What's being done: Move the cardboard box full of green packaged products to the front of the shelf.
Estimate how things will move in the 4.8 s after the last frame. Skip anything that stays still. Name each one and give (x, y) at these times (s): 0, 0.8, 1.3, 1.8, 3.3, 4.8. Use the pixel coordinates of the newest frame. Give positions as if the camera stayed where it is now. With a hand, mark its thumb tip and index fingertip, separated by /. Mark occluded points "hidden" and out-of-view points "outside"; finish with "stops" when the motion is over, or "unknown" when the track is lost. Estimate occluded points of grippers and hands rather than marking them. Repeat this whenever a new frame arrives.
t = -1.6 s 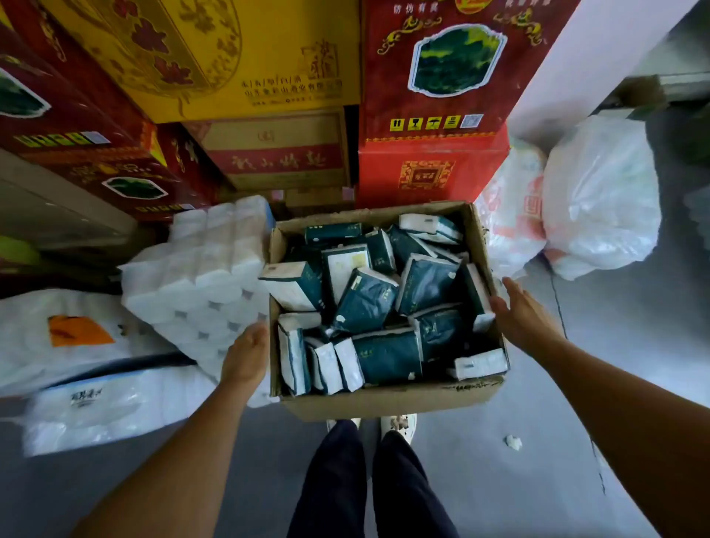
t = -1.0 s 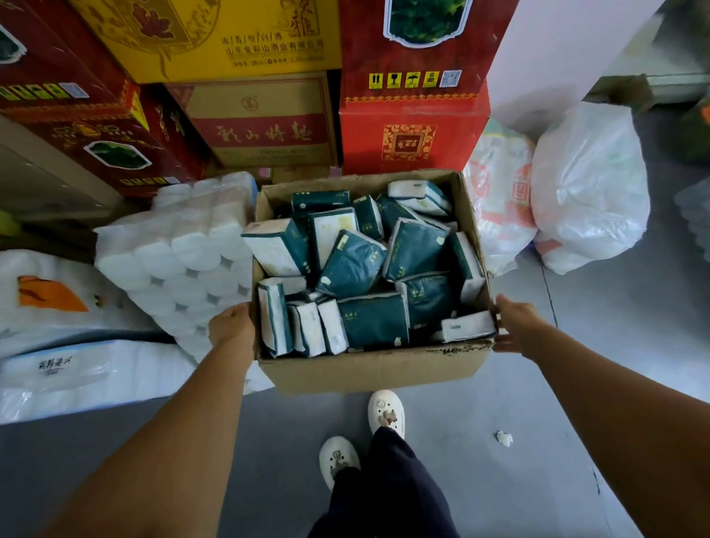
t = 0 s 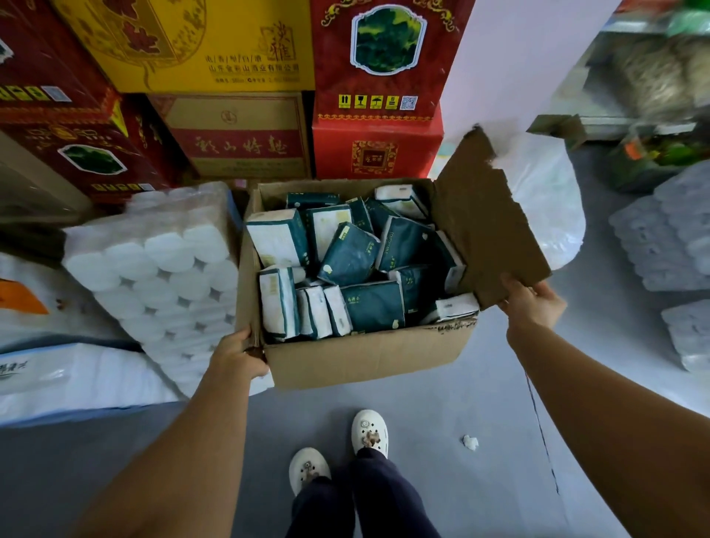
open cardboard box: (357, 283) (399, 297) (365, 318) (385, 315) (330, 356) outside
left hand: (258, 332)/(260, 333) (277, 339)/(266, 352) (208, 368)/(196, 359) (224, 297)/(202, 301) (41, 359)/(9, 363) unknown
right hand: (502, 277)/(511, 273) (552, 296)/(549, 286) (546, 316)/(536, 308) (513, 275)/(521, 254) (486, 181)/(493, 177) outside

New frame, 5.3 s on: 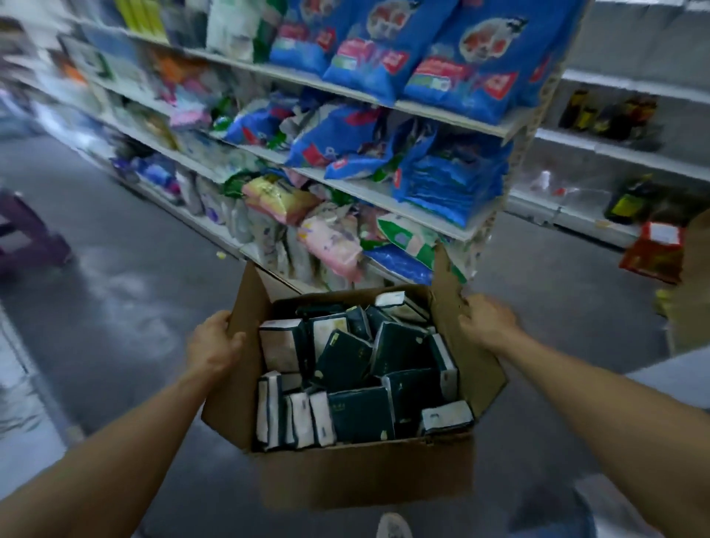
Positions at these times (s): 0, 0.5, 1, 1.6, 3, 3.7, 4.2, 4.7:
open cardboard box: (361, 394) (253, 294) (132, 227) (66, 159) outside outside outside outside
left hand: (242, 332)/(236, 322) (122, 293)/(118, 292) (10, 225)/(4, 225) outside outside outside outside outside
right hand: (464, 313)/(466, 305) (301, 213)/(299, 206) (180, 166)/(182, 161) (98, 112)/(101, 111) outside outside outside outside

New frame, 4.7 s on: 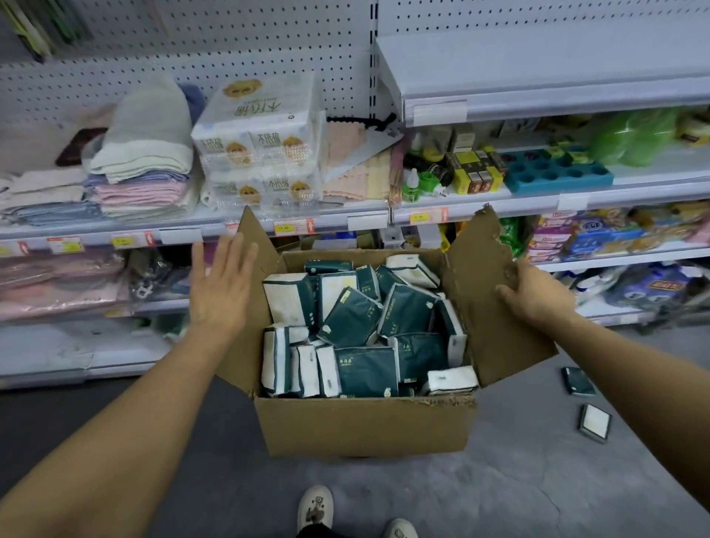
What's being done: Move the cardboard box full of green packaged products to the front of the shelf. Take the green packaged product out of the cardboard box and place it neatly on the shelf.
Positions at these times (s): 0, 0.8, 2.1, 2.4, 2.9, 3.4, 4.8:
green tissue pack: (366, 372) (366, 372) (366, 372) (382, 366) (392, 278) (522, 224) (476, 34)
green tissue pack: (276, 361) (276, 361) (288, 348) (279, 339) (311, 274) (459, 204) (466, 14)
left hand: (231, 295)/(245, 239) (267, 358)/(261, 343) (306, 366)/(273, 332) (272, 348)/(256, 322) (302, 262)/(304, 263) (453, 214)/(434, 183) (430, 4)/(429, 11)
right hand: (498, 285)/(515, 273) (457, 358)/(469, 351) (380, 365)/(377, 325) (380, 358)/(382, 338) (387, 264)/(397, 258) (554, 219)/(548, 203) (499, 22)/(504, 1)

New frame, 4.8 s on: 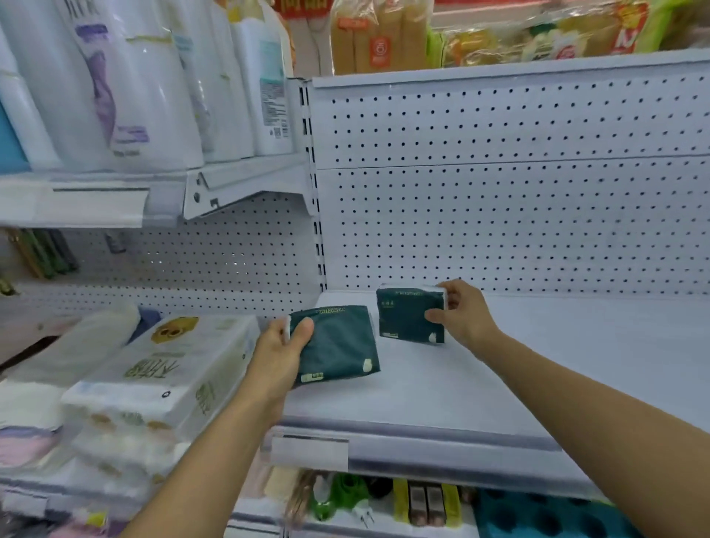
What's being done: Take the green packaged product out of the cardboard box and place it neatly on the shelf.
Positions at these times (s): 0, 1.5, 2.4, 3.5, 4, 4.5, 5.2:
green tissue pack: (412, 315) (375, 268) (376, 277) stops
green tissue pack: (335, 344) (385, 300) (431, 277) stops
green tissue pack: outside outside outside outside outside outside (318, 455)
green tissue pack: outside outside outside outside outside outside (193, 465)
left hand: (307, 317)/(310, 321) (347, 284)/(342, 275) (376, 272)/(347, 255) (267, 521)/(251, 466) outside outside (188, 453)/(178, 442)
right hand: (427, 316)/(435, 293) (400, 306)/(399, 290) (444, 276)/(458, 268) (348, 497)/(345, 447) outside outside (342, 465)/(347, 445)

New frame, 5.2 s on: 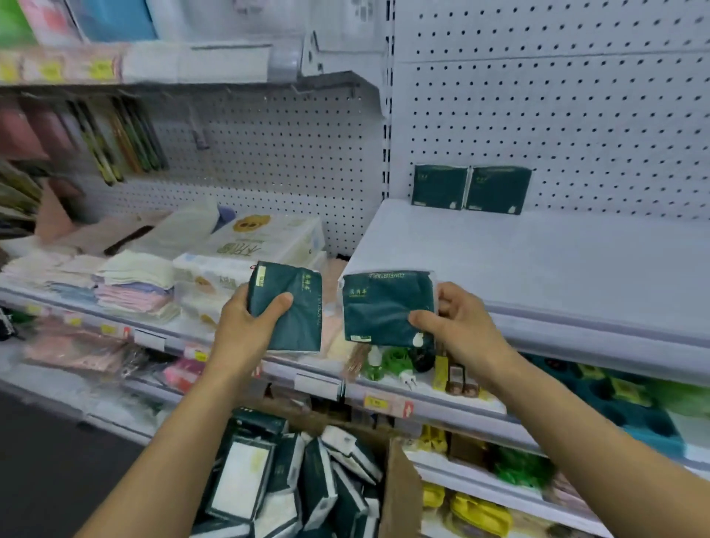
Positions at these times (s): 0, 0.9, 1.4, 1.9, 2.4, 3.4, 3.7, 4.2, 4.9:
green tissue pack: (388, 307) (485, 205) (573, 200) (564, 195) stops
green tissue pack: (286, 307) (403, 207) (465, 203) (488, 200) (533, 188) (634, 203) (632, 204) (621, 201) (621, 201)
left hand: (288, 291)/(279, 283) (393, 198)/(386, 188) (459, 186)/(449, 180) (486, 184)/(477, 176) (533, 189)/(515, 170) (554, 204)/(573, 161) (553, 202)/(570, 161) (566, 213)/(552, 170) (307, 410)/(292, 371)
right hand: (409, 313)/(414, 300) (502, 211)/(515, 205) (599, 204)/(605, 198) (594, 197)/(611, 192) (544, 196)/(542, 197) (664, 199)/(675, 188) (663, 201)/(670, 192) (615, 224)/(631, 194) (364, 439)/(361, 405)

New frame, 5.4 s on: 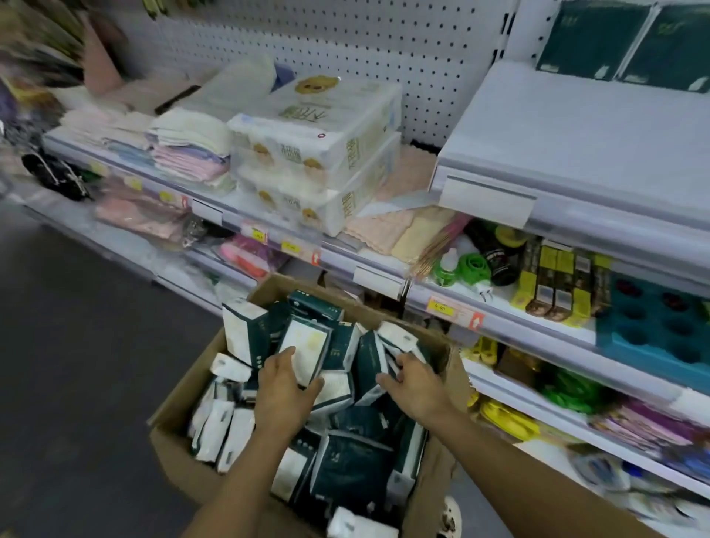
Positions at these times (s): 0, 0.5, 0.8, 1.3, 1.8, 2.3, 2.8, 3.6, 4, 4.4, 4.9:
green tissue pack: (372, 366) (373, 368) (418, 341) outside outside outside outside outside stops
green tissue pack: (304, 348) (304, 334) (337, 317) (571, 180) outside outside outside outside outside outside outside
left hand: (319, 374)/(290, 346) (302, 353)/(288, 335) (333, 316)/(321, 304) (529, 182)/(504, 132) outside outside outside outside outside outside outside
right hand: (377, 373)/(395, 364) (375, 369)/(384, 370) (432, 334)/(437, 321) outside outside outside outside outside outside outside outside

